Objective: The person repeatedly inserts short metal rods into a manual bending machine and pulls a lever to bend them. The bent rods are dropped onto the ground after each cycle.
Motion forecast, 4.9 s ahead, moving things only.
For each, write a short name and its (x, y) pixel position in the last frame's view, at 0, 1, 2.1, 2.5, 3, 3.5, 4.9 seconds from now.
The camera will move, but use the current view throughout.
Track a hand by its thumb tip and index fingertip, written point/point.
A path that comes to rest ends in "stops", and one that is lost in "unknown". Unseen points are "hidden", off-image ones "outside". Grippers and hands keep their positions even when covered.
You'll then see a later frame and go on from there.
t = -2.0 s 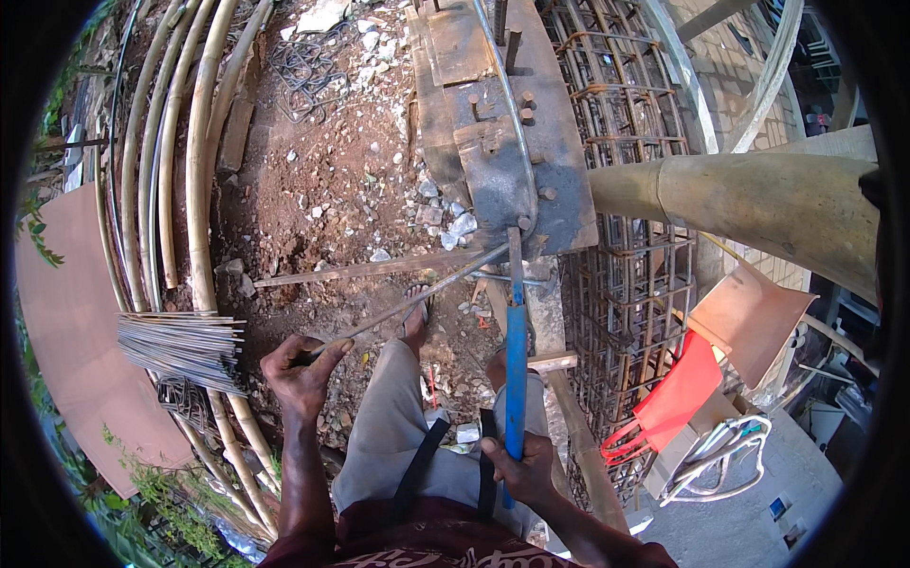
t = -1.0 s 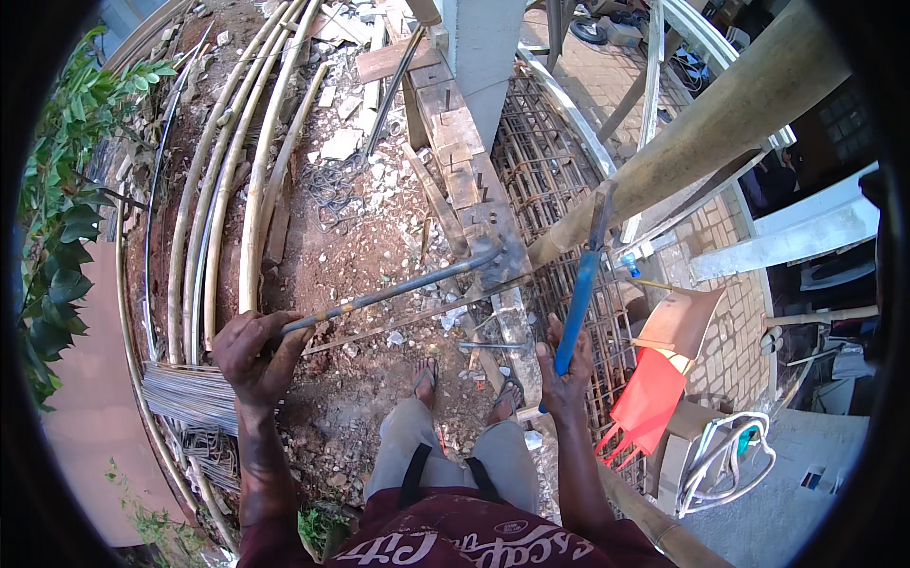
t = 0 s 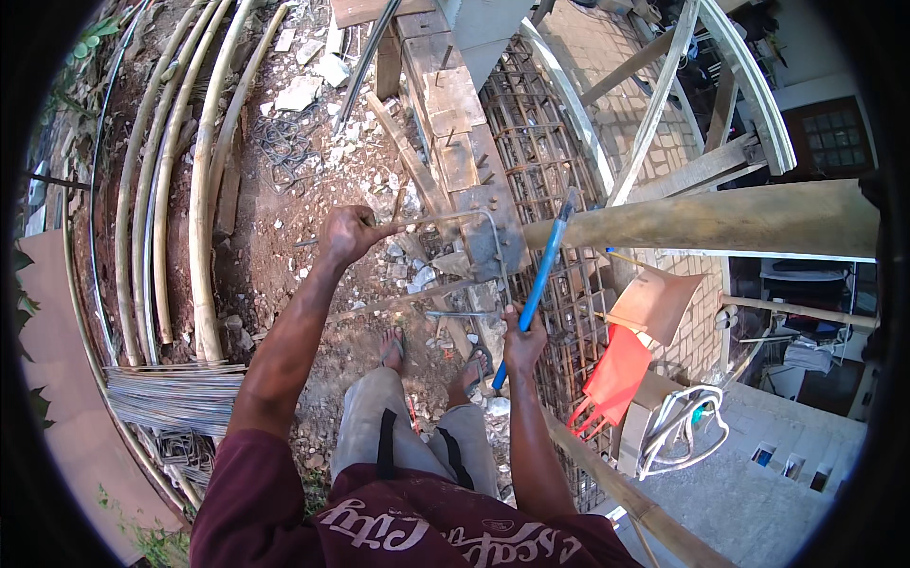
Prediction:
blue-handled bending lever: (537, 288) (555, 284) (508, 335) (518, 326) (504, 340) (469, 350) (488, 352)
left hand: (400, 229)/(368, 236) (391, 233)/(360, 246) (444, 330)/(428, 351) (443, 330)/(427, 345) (434, 332)/(426, 323) (409, 305)/(402, 289) (419, 272)/(432, 226)
right hand: (510, 309)/(515, 306) (591, 306)/(600, 313) (520, 355)/(528, 377) (527, 364)/(535, 379) (508, 398)/(517, 403) (436, 413)/(447, 424) (438, 406)/(441, 420)

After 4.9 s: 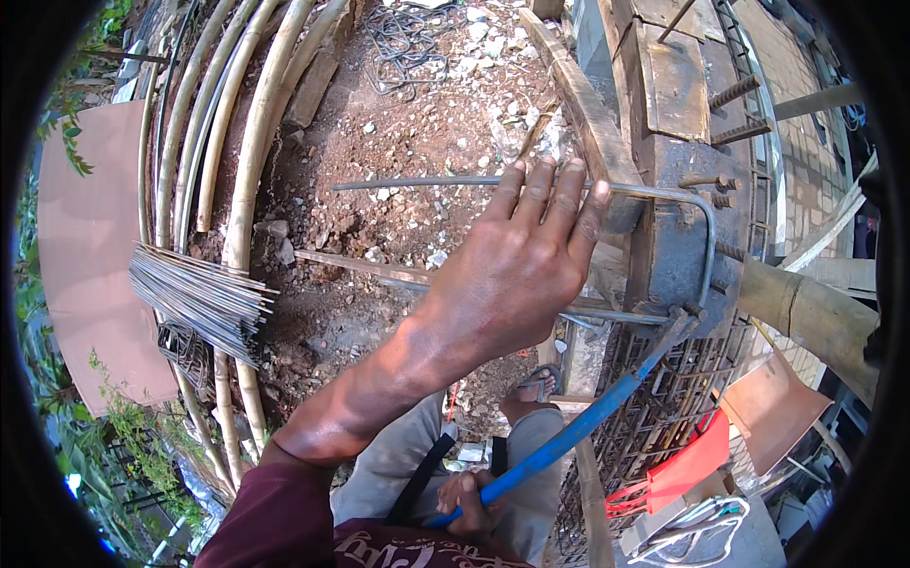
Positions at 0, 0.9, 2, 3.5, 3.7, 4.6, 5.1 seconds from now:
blue-handled bending lever: (580, 426) (538, 414) (616, 461) (710, 356) (704, 351) (639, 395) (586, 381)
steel rebar rod: (654, 193) (641, 175) (669, 58) (656, 72) (663, 68) (668, 72) (648, 127)
left hand: (533, 267)/(592, 187) (537, 263)/(575, 199) (606, 81)/(614, 112) (600, 31)/(583, 53) (601, 28)/(584, 44) (613, 26)/(600, 40) (584, 9)/(559, 28)
right hand: (466, 475)/(460, 493) (470, 457)/(469, 471) (524, 518)/(522, 534) (739, 409)/(752, 418) (729, 414)/(743, 424) (610, 481)/(612, 495) (549, 485)/(550, 496)

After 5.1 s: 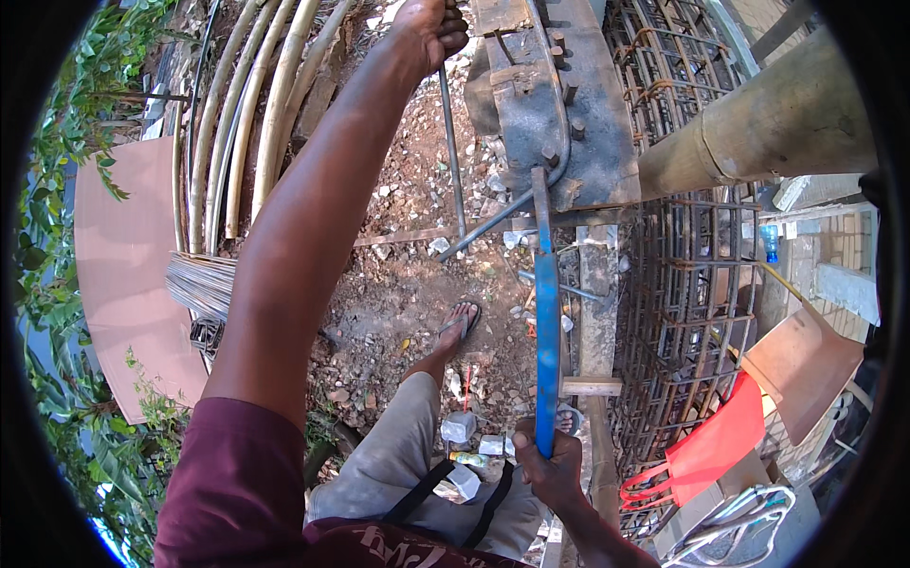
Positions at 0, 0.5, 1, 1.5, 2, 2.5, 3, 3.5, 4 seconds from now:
blue-handled bending lever: (547, 319) (496, 304) (558, 339) (602, 398) (664, 360) (689, 274) (691, 272) (602, 321) (596, 317)
steel rebar rod: (547, 57) (538, 13) (536, 3) (428, 67) (450, 94) (464, 93) (484, 92) stops
left hand: outside/(431, 3) outside/(446, 8) outside/(479, 7) (325, 122)/(323, 178) (347, 159)/(370, 195) (365, 135)/(376, 172) (398, 98)/(382, 128) (399, 93)/(386, 125) (398, 98)/(378, 132)
right hand: (512, 438)/(517, 455) (426, 378)/(428, 401) (482, 436)/(480, 456) (516, 452)/(509, 475) (606, 466)/(608, 484) (745, 347)/(753, 364) (741, 339)/(756, 361) (594, 407)/(598, 435) (594, 417)/(607, 433)

